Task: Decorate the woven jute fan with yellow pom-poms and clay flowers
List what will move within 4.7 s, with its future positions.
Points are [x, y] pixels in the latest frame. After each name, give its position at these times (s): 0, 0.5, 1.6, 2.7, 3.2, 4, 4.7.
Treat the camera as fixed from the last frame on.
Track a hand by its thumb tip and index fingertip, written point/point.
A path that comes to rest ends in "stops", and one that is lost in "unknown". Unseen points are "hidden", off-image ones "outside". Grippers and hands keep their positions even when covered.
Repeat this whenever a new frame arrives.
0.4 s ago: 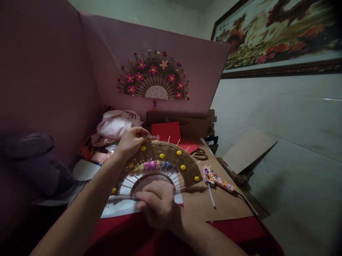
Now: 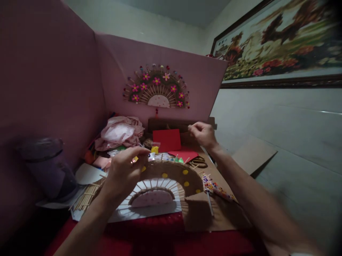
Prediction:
woven jute fan with yellow pom-poms: [154, 181] [154, 192] [158, 197] [155, 176] [154, 177] [149, 180] [149, 180]
clear pack of multicolored clay: [154, 158] [152, 167] [167, 132] [178, 132] [169, 140] [155, 150] [160, 155]
light purple clay packet: [148, 169] [148, 167] [165, 131] [175, 130] [165, 137] [153, 146] [158, 151]
dark magenta clay packet: [153, 169] [154, 167] [170, 132] [180, 133] [171, 141] [156, 151] [162, 157]
left hand: [146, 156]/[150, 154] [142, 187]/[154, 180] [149, 199]/[161, 190] [143, 148]/[146, 145] [145, 152]/[146, 151] [146, 148]/[151, 143] [145, 159]/[146, 156]
right hand: [190, 129]/[188, 134] [167, 181]/[159, 157] [179, 141]/[178, 127] [191, 145]/[192, 127] [182, 154]/[183, 134] [159, 169]/[166, 152] [164, 173]/[173, 155]

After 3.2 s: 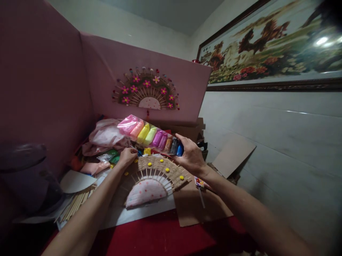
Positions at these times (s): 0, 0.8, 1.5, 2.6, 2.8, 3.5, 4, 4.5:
clear pack of multicolored clay: [161, 140] [141, 153] [149, 154] [144, 156] [145, 157] [138, 150] [137, 155] [134, 153]
light purple clay packet: [158, 138] [147, 147] [152, 152] [144, 159] [145, 162] [139, 159] [146, 162] [153, 160]
dark magenta clay packet: [163, 142] [151, 151] [156, 158] [150, 163] [150, 166] [145, 163] [153, 166] [159, 164]
left hand: [137, 155]/[139, 153] [139, 150]/[143, 145] [139, 160]/[139, 157] [146, 169]/[143, 161] [145, 171]/[142, 161] [138, 163]/[142, 164] [145, 167]/[143, 166] [117, 153]/[115, 147]
right hand: [174, 153]/[175, 134] [153, 169]/[158, 153] [157, 174]/[165, 155] [156, 176]/[163, 158] [161, 174]/[163, 161] [157, 177]/[155, 165] [159, 175]/[162, 158] [166, 168]/[171, 158]

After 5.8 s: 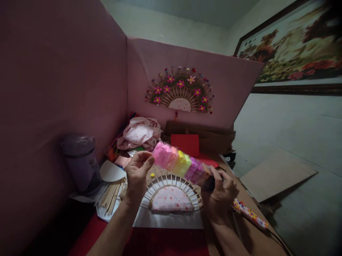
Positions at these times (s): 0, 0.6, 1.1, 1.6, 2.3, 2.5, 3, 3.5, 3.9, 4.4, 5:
clear pack of multicolored clay: [197, 172] [203, 170] [204, 172] [202, 171] [202, 170] [202, 171] [197, 171] [197, 171] [194, 172] [198, 170] [192, 165]
light purple clay packet: [192, 169] [198, 168] [199, 169] [197, 169] [196, 168] [196, 169] [191, 169] [191, 169] [189, 170] [192, 168] [186, 162]
dark magenta clay packet: [198, 173] [204, 171] [205, 173] [204, 172] [204, 171] [203, 171] [198, 171] [198, 172] [195, 173] [199, 171] [193, 166]
left hand: [154, 157]/[151, 155] [157, 157]/[157, 154] [156, 157]/[156, 157] [159, 159]/[156, 160] [159, 157]/[155, 158] [160, 157]/[155, 158] [154, 160]/[152, 162] [156, 158]/[153, 159] [154, 156]/[151, 159] [160, 159]/[155, 156] [154, 141]/[151, 142]
right hand: [208, 177]/[212, 167] [217, 179]/[219, 167] [217, 176]/[218, 166] [216, 175]/[217, 165] [215, 176]/[217, 165] [216, 177]/[217, 166] [209, 176]/[210, 165] [209, 176]/[210, 165] [206, 176]/[206, 164] [210, 175]/[212, 164] [205, 178]/[205, 161]

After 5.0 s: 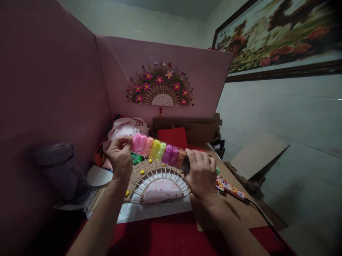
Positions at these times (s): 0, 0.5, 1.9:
clear pack of multicolored clay: [174, 156] [173, 190] [179, 193]
light purple clay packet: [168, 154] [168, 180] [176, 185]
dark magenta clay packet: [174, 157] [173, 189] [180, 194]
left hand: [134, 139]/[131, 141] [145, 136]/[143, 140] [160, 149]/[160, 149]
right hand: [188, 166]/[186, 151] [158, 156]/[154, 148] [168, 150]/[165, 164]

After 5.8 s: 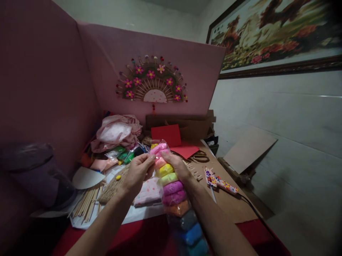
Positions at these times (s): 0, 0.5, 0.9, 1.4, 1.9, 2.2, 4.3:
clear pack of multicolored clay: [174, 198] [174, 197] [172, 197] [169, 197] [163, 187] [165, 191] [160, 170]
light purple clay packet: [173, 188] [171, 188] [169, 187] [168, 187] [163, 179] [166, 182] [159, 156]
dark magenta clay packet: [175, 198] [174, 197] [172, 197] [169, 197] [163, 185] [165, 190] [159, 162]
left hand: [158, 155]/[151, 166] [153, 155]/[150, 165] [147, 152]/[152, 163] [156, 161]/[153, 174] [147, 157]/[145, 170] [163, 165]/[154, 180] [150, 161]/[147, 175]
right hand: [162, 152]/[160, 159] [162, 151]/[156, 165] unknown

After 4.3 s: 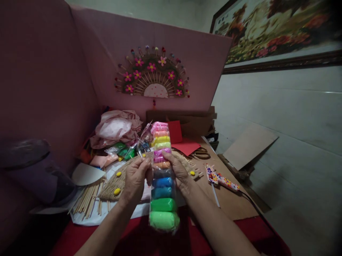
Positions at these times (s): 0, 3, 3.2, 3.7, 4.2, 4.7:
light purple clay packet: [161, 153] [113, 165] [115, 166] [115, 166] [115, 166] hidden
dark magenta clay packet: [161, 159] [163, 159] [163, 159] [164, 160] [163, 159] [152, 149]
left hand: [151, 158]/[148, 172] [153, 152]/[154, 157] [152, 155]/[152, 161] [155, 158]/[157, 159] [155, 156]/[153, 161] [144, 142]/[145, 147]

